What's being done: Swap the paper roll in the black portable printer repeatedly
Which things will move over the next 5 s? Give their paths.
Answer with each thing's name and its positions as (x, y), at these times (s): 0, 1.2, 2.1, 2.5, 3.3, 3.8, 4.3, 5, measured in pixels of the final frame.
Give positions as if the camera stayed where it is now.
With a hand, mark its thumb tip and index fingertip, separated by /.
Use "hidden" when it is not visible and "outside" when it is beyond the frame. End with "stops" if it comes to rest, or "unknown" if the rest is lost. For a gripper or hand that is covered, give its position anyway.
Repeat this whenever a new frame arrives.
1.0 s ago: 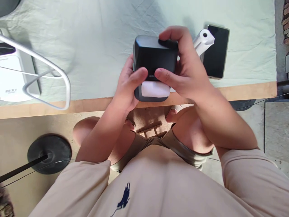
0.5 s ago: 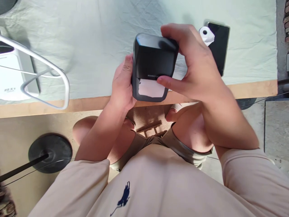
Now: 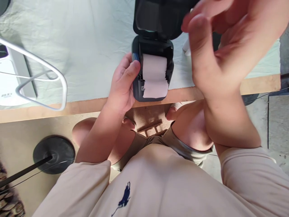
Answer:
black portable printer: (153, 65) (142, 59) (144, 58) (148, 60) (146, 58) (151, 66) (149, 70) (152, 73)
thin paper roll with wide black core: (154, 68) (184, 42) (179, 62) stops
white paper roll with narrow core: (187, 46) hidden (195, 35) (225, 2) (146, 59) (153, 82) (150, 87) (150, 93)
left hand: (137, 53)/(146, 54) (126, 48)/(142, 52) (127, 46)/(142, 51) (134, 52)/(140, 54) (142, 61)/(141, 54) (151, 80)/(144, 57) (143, 57)/(146, 53) (131, 51)/(143, 58)

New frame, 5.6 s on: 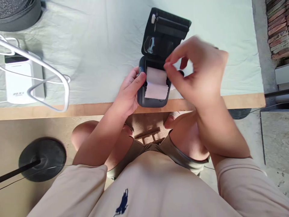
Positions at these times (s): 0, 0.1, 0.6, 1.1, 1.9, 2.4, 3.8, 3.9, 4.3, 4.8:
thin paper roll with wide black core: (178, 77) (178, 77) (178, 77) (178, 77) (185, 63) (157, 75) (156, 100) (156, 100) (156, 98) (159, 80)
white paper roll with narrow core: (157, 78) (157, 80) (219, 41) (187, 63) (191, 63) (194, 63) (194, 63) (194, 63) (194, 63) hidden
left hand: (145, 70)/(150, 68) (146, 71)/(150, 68) (145, 69)/(151, 72) (148, 65)/(153, 70) (139, 64)/(149, 69) (146, 68)/(151, 70) (153, 76)/(155, 67) unknown
right hand: (168, 66)/(168, 69) (162, 77)/(158, 73) (211, 48)/(211, 32) (185, 73)/(187, 53) (180, 74)/(186, 51) (165, 81)/(154, 73) (158, 90)/(158, 61) (159, 88)/(157, 63) (159, 95)/(158, 62) (169, 76)/(167, 69)

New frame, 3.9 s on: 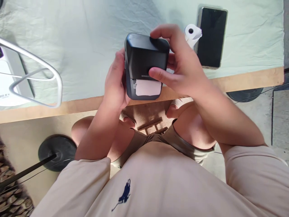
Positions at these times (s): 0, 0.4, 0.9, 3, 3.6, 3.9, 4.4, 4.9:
black portable printer: (146, 66) (147, 65) (146, 61) (141, 60) (143, 60) (145, 59) (147, 66) (146, 67)
thin paper roll with wide black core: (148, 87) (149, 86) (148, 63) (175, 63) stops
white paper roll with narrow core: (191, 35) (191, 35) hidden (152, 44) (145, 64) (148, 66) (153, 86) (150, 88)
right hand: (149, 72)/(145, 39) (152, 82)/(145, 37) (161, 55)/(157, 46) (160, 62)/(150, 43) (150, 78)/(152, 78) (170, 42)/(169, 53) (149, 63)/(145, 43) (145, 74)/(141, 53)

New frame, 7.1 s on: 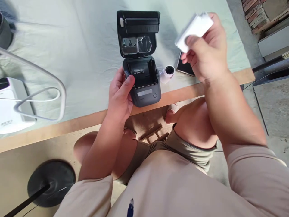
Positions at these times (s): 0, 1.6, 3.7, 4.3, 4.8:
black portable printer: (142, 77) (142, 74) (146, 79) (148, 84) (147, 84)
thin paper roll with wide black core: (168, 74) (182, 50) (150, 86) (152, 100) (152, 100)
white paper roll with narrow core: (194, 32) (176, 51) stops
left hand: (133, 73)/(136, 69) (135, 73)/(135, 67) (151, 104)/(127, 52) (144, 89)/(131, 63) (129, 76)/(132, 62)
right hand: (184, 37)/(191, 26) (168, 68)/(179, 27) (164, 78)/(161, 28) (150, 88)/(151, 73) (151, 90)/(145, 67)

